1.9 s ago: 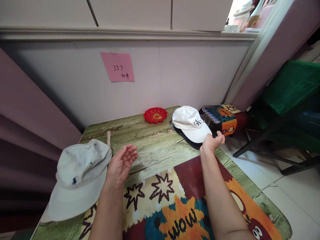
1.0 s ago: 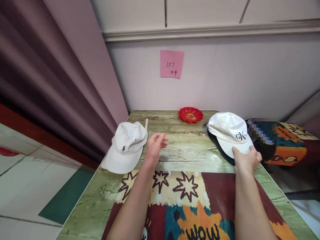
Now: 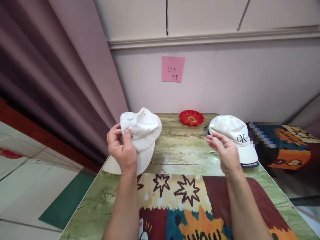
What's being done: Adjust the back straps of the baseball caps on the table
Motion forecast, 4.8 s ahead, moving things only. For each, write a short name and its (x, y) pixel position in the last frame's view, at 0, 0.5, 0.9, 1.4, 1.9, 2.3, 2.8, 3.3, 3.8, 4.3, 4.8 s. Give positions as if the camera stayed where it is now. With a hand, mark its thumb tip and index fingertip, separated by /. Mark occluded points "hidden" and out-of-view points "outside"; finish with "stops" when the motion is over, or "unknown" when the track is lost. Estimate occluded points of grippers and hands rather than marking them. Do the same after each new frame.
white cap with navy polo logo: (151, 150) (182, 156) (192, 127) (186, 148) (182, 152) (180, 149) (182, 151) (182, 151) (182, 152) (181, 150) (185, 149)
right hand: (212, 138)/(212, 134) (197, 148)/(194, 144) (203, 145)/(201, 136) (193, 148)/(193, 150) (190, 162)/(190, 157) (185, 155)/(183, 153) (195, 142)/(195, 147) (194, 141)/(192, 147) (195, 142)/(193, 146) (193, 143)/(191, 147) (191, 144)/(190, 147)

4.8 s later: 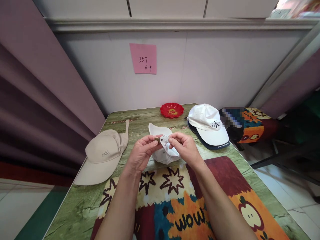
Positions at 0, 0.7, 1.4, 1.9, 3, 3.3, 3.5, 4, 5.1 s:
left hand: (160, 141)/(157, 141) (159, 141)/(158, 142) (163, 145)/(162, 143) (161, 145)/(160, 142) (156, 146)/(150, 148) (155, 146)/(148, 148) (154, 144)/(152, 147) (151, 145)/(151, 150) (150, 147)/(150, 149)
right hand: (168, 139)/(168, 141) (164, 142)/(165, 145) (164, 145)/(166, 149) (168, 145)/(169, 147) (169, 147)/(169, 148) (168, 148)/(168, 150) (167, 148)/(169, 150) (165, 146)/(166, 149) (170, 139)/(167, 144)

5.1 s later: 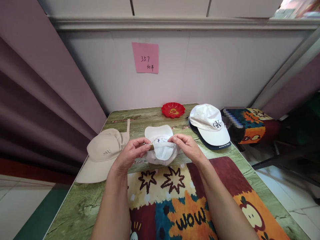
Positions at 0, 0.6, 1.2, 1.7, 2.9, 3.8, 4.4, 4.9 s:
white cap with navy polo logo: (161, 145) (159, 145) (161, 145) (162, 138) (168, 146) (191, 102) (212, 120) (211, 122)
left hand: (152, 146)/(151, 148) (150, 143)/(148, 146) (140, 149)/(148, 142) (146, 140)/(145, 134) (151, 133)/(159, 129) (152, 134)/(156, 133) (148, 134)/(151, 133) (148, 133)/(149, 134)
right hand: (172, 138)/(169, 143) (173, 152)/(172, 144) (179, 150)/(172, 145) (180, 134)/(176, 138) (196, 124)/(177, 127) (213, 119)/(215, 113) (228, 130)/(229, 130) (225, 135)/(232, 135)

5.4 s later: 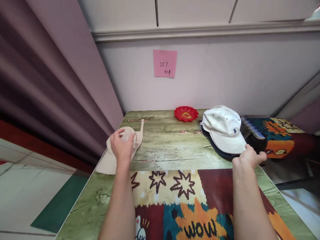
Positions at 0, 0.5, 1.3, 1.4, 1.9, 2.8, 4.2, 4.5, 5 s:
beige baseball cap: (119, 149) (120, 149) (188, 134) (190, 137) (182, 147) (177, 151) (178, 147) stops
left hand: (134, 134)/(126, 131) (135, 144)/(119, 135) (190, 147)/(174, 128) (179, 139)/(170, 127) (160, 130)/(167, 134) (164, 142)/(164, 143) (173, 141)/(175, 137) (176, 142)/(176, 138) (175, 143)/(172, 138)
right hand: (245, 145)/(267, 147) (246, 140)/(272, 136) (196, 136)/(196, 132) (205, 137)/(205, 135) (200, 149)/(197, 152) (191, 149)/(190, 150) (191, 139)/(189, 142) (185, 142)/(184, 147) (186, 141)/(184, 143)

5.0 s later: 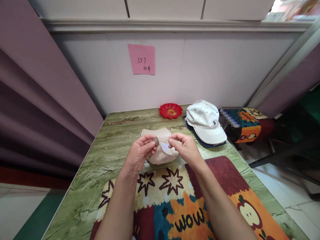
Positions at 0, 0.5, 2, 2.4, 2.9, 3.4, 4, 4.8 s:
left hand: (158, 143)/(156, 139) (159, 144)/(157, 139) (159, 145)/(156, 142) (162, 146)/(160, 143) (162, 147)/(159, 144) (159, 147)/(158, 144) (159, 151)/(158, 149) (149, 145)/(150, 147)
right hand: (169, 140)/(168, 142) (169, 141)/(168, 144) (168, 145)/(168, 146) (166, 145)/(167, 148) (168, 144)/(168, 148) (169, 146)/(171, 150) (168, 144)/(169, 149) (172, 139)/(168, 143)

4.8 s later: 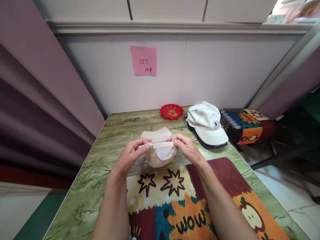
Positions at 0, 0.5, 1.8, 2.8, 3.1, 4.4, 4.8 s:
beige baseball cap: (159, 147) (159, 148) (153, 150) (156, 148) (160, 157) (149, 135) (194, 97)
left hand: (151, 146)/(152, 148) (152, 145)/(150, 148) (136, 143)/(140, 140) (140, 146)/(142, 141) (138, 133)/(145, 129) (124, 133)/(132, 123) (174, 154)/(172, 149)
right hand: (174, 139)/(170, 144) (170, 143)/(173, 150) (183, 138)/(176, 134) (173, 140)/(175, 141) (183, 129)/(179, 129) (170, 139)/(167, 136) (208, 113)/(209, 106)

